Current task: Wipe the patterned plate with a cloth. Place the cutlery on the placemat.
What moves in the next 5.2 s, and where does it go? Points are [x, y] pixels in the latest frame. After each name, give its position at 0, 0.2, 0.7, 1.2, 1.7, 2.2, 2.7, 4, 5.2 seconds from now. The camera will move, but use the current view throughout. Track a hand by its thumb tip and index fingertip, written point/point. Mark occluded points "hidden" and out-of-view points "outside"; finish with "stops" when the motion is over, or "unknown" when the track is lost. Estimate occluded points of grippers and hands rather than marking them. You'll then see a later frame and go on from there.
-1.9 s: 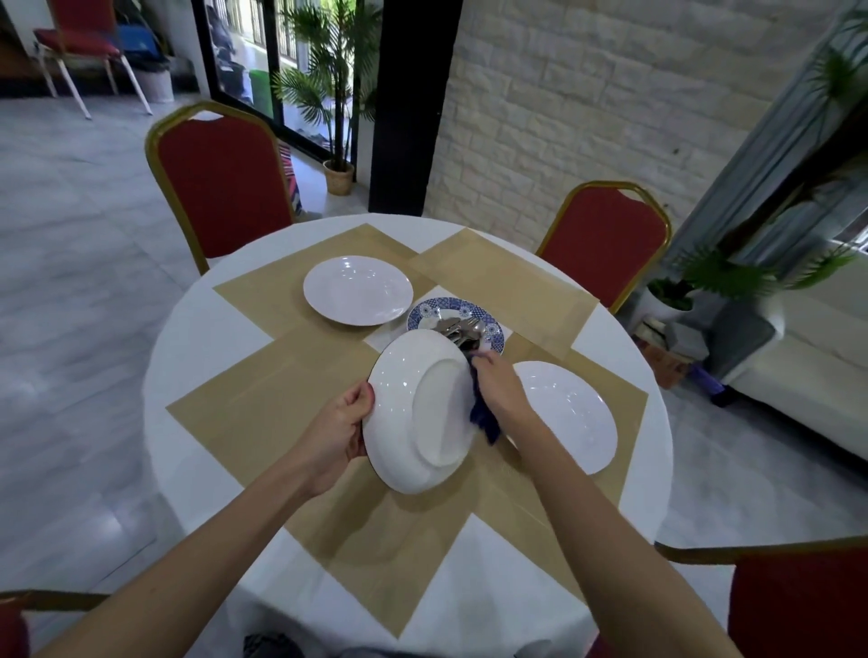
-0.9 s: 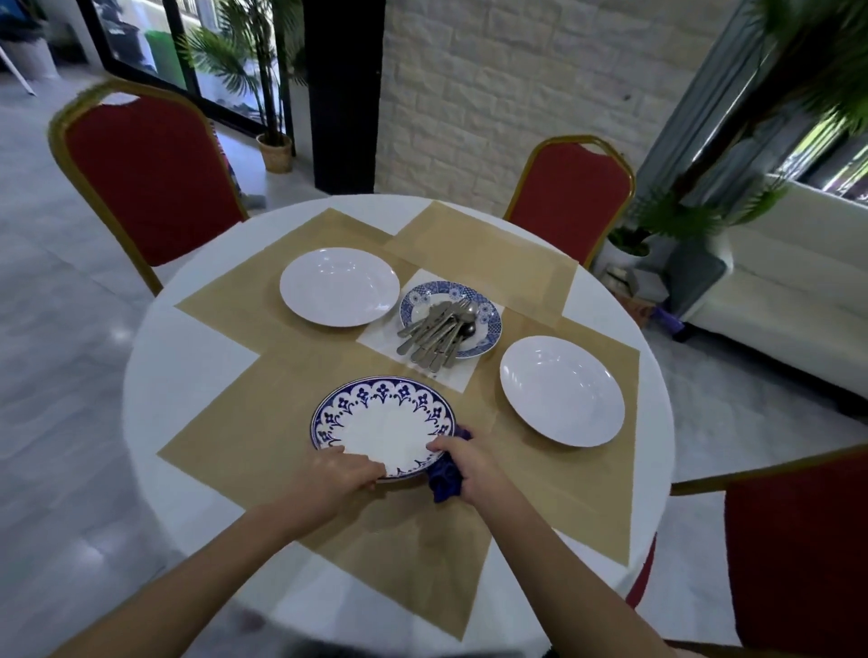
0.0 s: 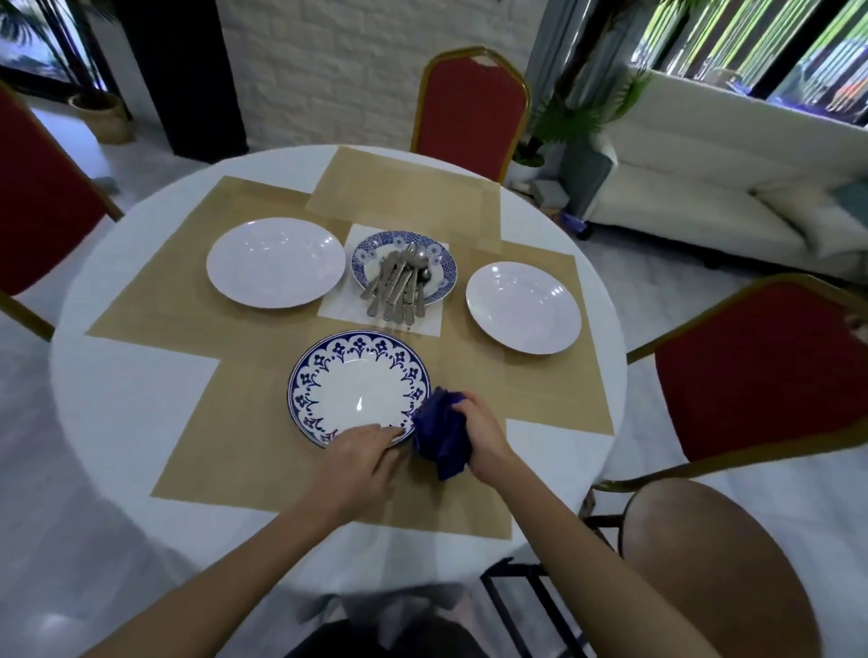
large blue-patterned plate: [359, 389] [356, 392] [356, 392] [356, 392] [356, 392] [356, 392] [356, 392] [365, 395] [359, 409]
dark blue cloth: [441, 431] [449, 437] [504, 442] [543, 446] [513, 455] [558, 447] [557, 421] [548, 423] [548, 423]
left hand: [395, 451]/[400, 438] [428, 434]/[422, 405] [498, 396]/[496, 392] [541, 421]/[531, 413] [512, 403]/[514, 411] [542, 445]/[532, 425] [539, 417]/[531, 404] [319, 381]/[311, 358] [493, 320]/[493, 302]
right hand: [452, 408]/[444, 400] [462, 414]/[459, 405] [516, 410]/[514, 403] [548, 399]/[552, 390] [531, 419]/[532, 427] [582, 434]/[589, 439] [582, 420]/[578, 393] [411, 395]/[410, 367] [562, 340]/[566, 329]

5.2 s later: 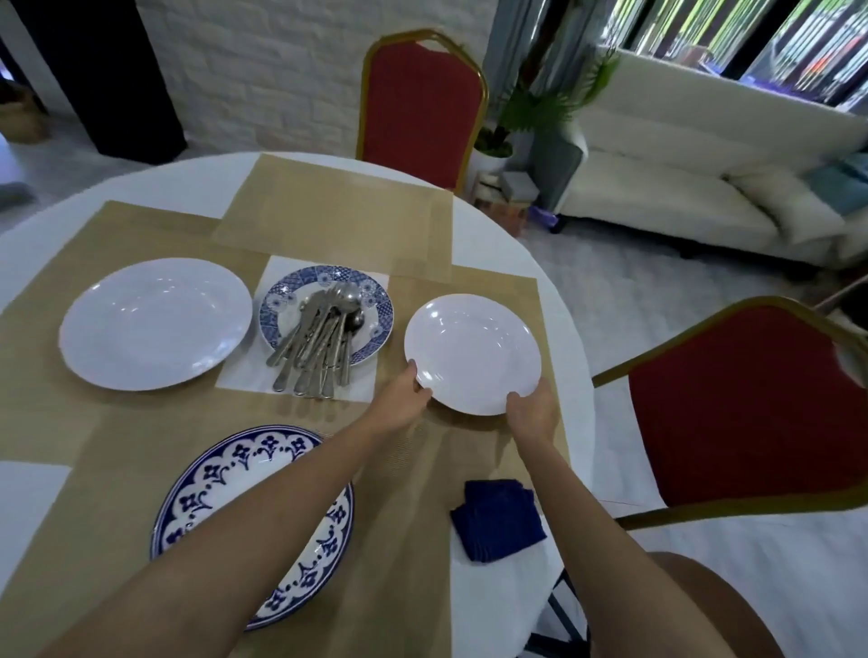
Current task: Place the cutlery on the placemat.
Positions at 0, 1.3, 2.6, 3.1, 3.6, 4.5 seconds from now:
plain white plate: [472, 353] [503, 345] stops
plain white plate: [156, 323] [161, 317] [120, 305] stops
small blue-rimmed cutlery plate: [325, 316] [325, 316] [328, 314] [344, 260] [356, 227] [359, 224]
left hand: [431, 385]/[432, 358] [110, 367]/[77, 339] [274, 331]/[281, 322] [296, 273]/[305, 266] [312, 239]/[317, 236] [338, 234]/[333, 234]
right hand: [516, 400]/[522, 383] [184, 366]/[201, 363] [369, 334]/[377, 314] [387, 282]/[384, 260] [397, 237]/[395, 227] [375, 240]/[377, 251]

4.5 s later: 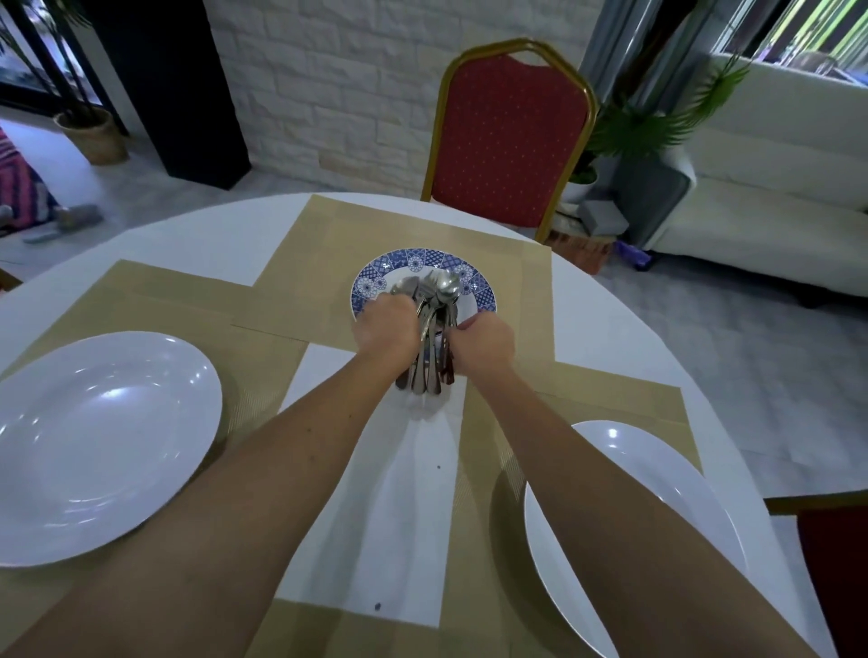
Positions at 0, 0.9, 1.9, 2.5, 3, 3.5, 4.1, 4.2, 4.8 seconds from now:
silver fork: hidden [253, 372] outside outside outside stops
silver spoon: hidden [353, 366] outside outside outside outside outside outside [159, 645]
left hand: [400, 318]/[393, 315] [97, 521]/[100, 524] outside outside outside outside outside outside outside
right hand: [451, 330]/[453, 346] [256, 543]/[283, 541] outside outside outside outside outside outside outside

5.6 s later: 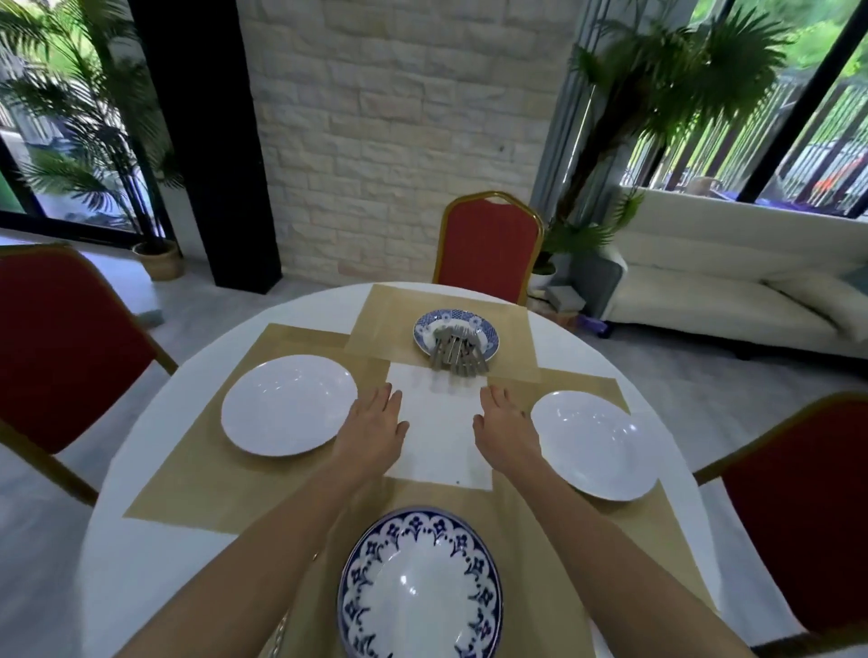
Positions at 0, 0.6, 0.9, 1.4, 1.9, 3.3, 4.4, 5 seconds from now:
silver table knife: hidden hidden [438, 351] [442, 344] [435, 377] [319, 595] [315, 602] [315, 602]
left hand: [404, 415]/[396, 382] [434, 356]/[431, 350] [439, 361]/[431, 372] [431, 370]/[434, 370] [417, 427]/[418, 430] [197, 637]/[198, 599] [310, 529]/[303, 497] [436, 394]/[429, 379]
right hand: [480, 411]/[485, 384] [485, 356]/[478, 356] [476, 359]/[472, 361] [470, 356]/[466, 367] [429, 395]/[427, 395] [317, 606]/[316, 597] [430, 518]/[442, 475] [520, 380]/[520, 363]

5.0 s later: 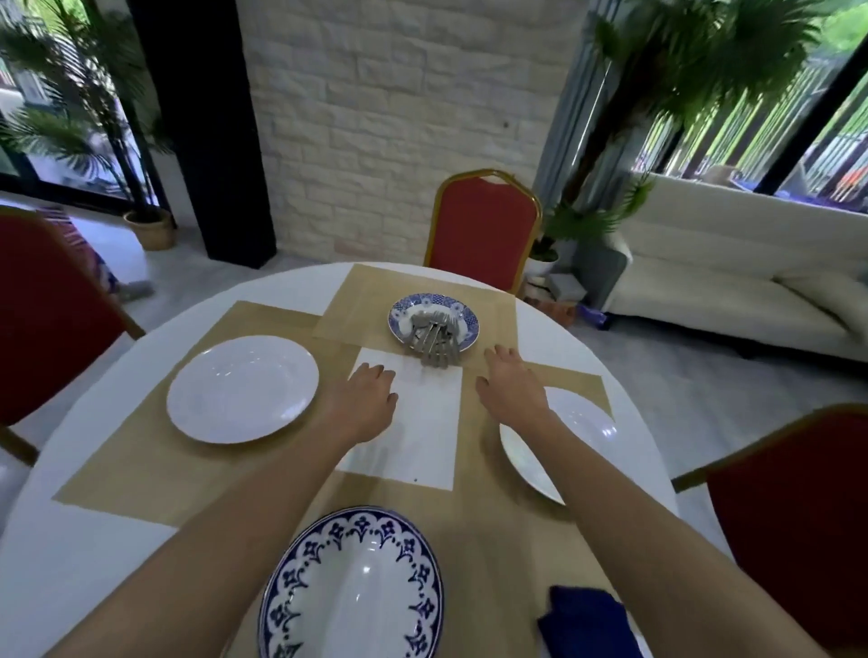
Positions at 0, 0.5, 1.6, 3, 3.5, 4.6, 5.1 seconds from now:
silver spoon: hidden hidden [404, 325] [541, 529] [563, 544] [555, 542] [555, 542]
silver fork: hidden hidden hidden [579, 452] [609, 480] [548, 517] [542, 514]
left hand: [392, 387]/[388, 370] [408, 336]/[407, 338] [404, 332]/[402, 334] [558, 538]/[554, 535] [578, 550]/[579, 550] [495, 597]/[474, 558] [498, 597]/[473, 560]
right hand: [485, 376]/[488, 357] [471, 330]/[461, 334] [429, 324]/[432, 323] [600, 468]/[582, 457] [630, 493]/[613, 485] [565, 552]/[561, 539] [600, 570]/[564, 522]

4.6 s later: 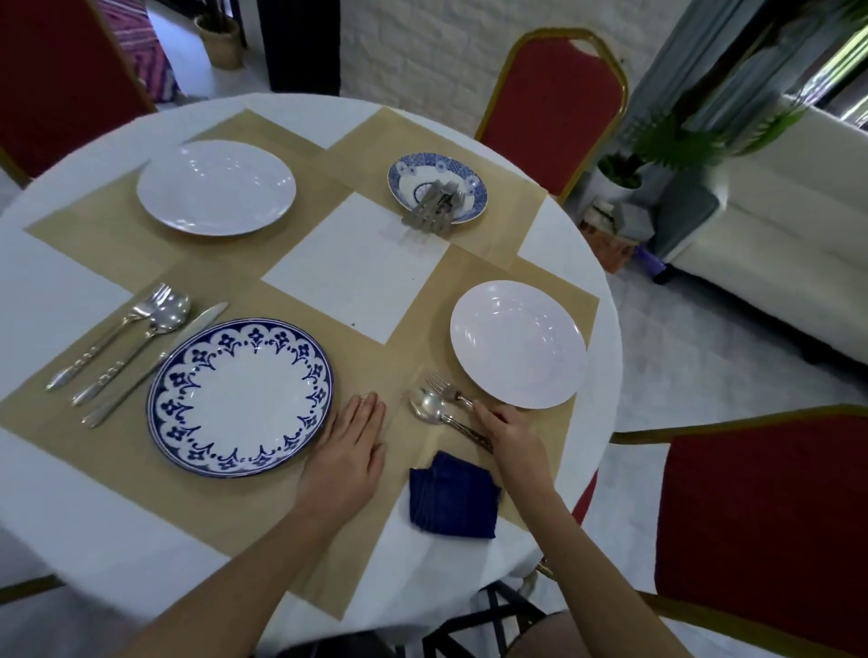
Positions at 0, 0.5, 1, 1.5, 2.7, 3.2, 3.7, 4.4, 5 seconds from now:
silver table knife: hidden hidden hidden hidden hidden hidden hidden [466, 321] [489, 388]
left hand: [377, 443]/[375, 409] [379, 444]/[374, 410] [378, 443]/[373, 409] [377, 443]/[373, 412] [402, 348]/[386, 330] [404, 338]/[389, 317] [400, 339]/[388, 317] [366, 437]/[370, 400] [387, 427]/[369, 428]
right hand: [462, 432]/[468, 423] [498, 465]/[481, 413] [495, 430]/[492, 412] [482, 418]/[495, 383] [444, 235]/[439, 238] [400, 205]/[422, 205] [425, 212]/[426, 206] [528, 342]/[520, 345] [539, 418]/[538, 417]

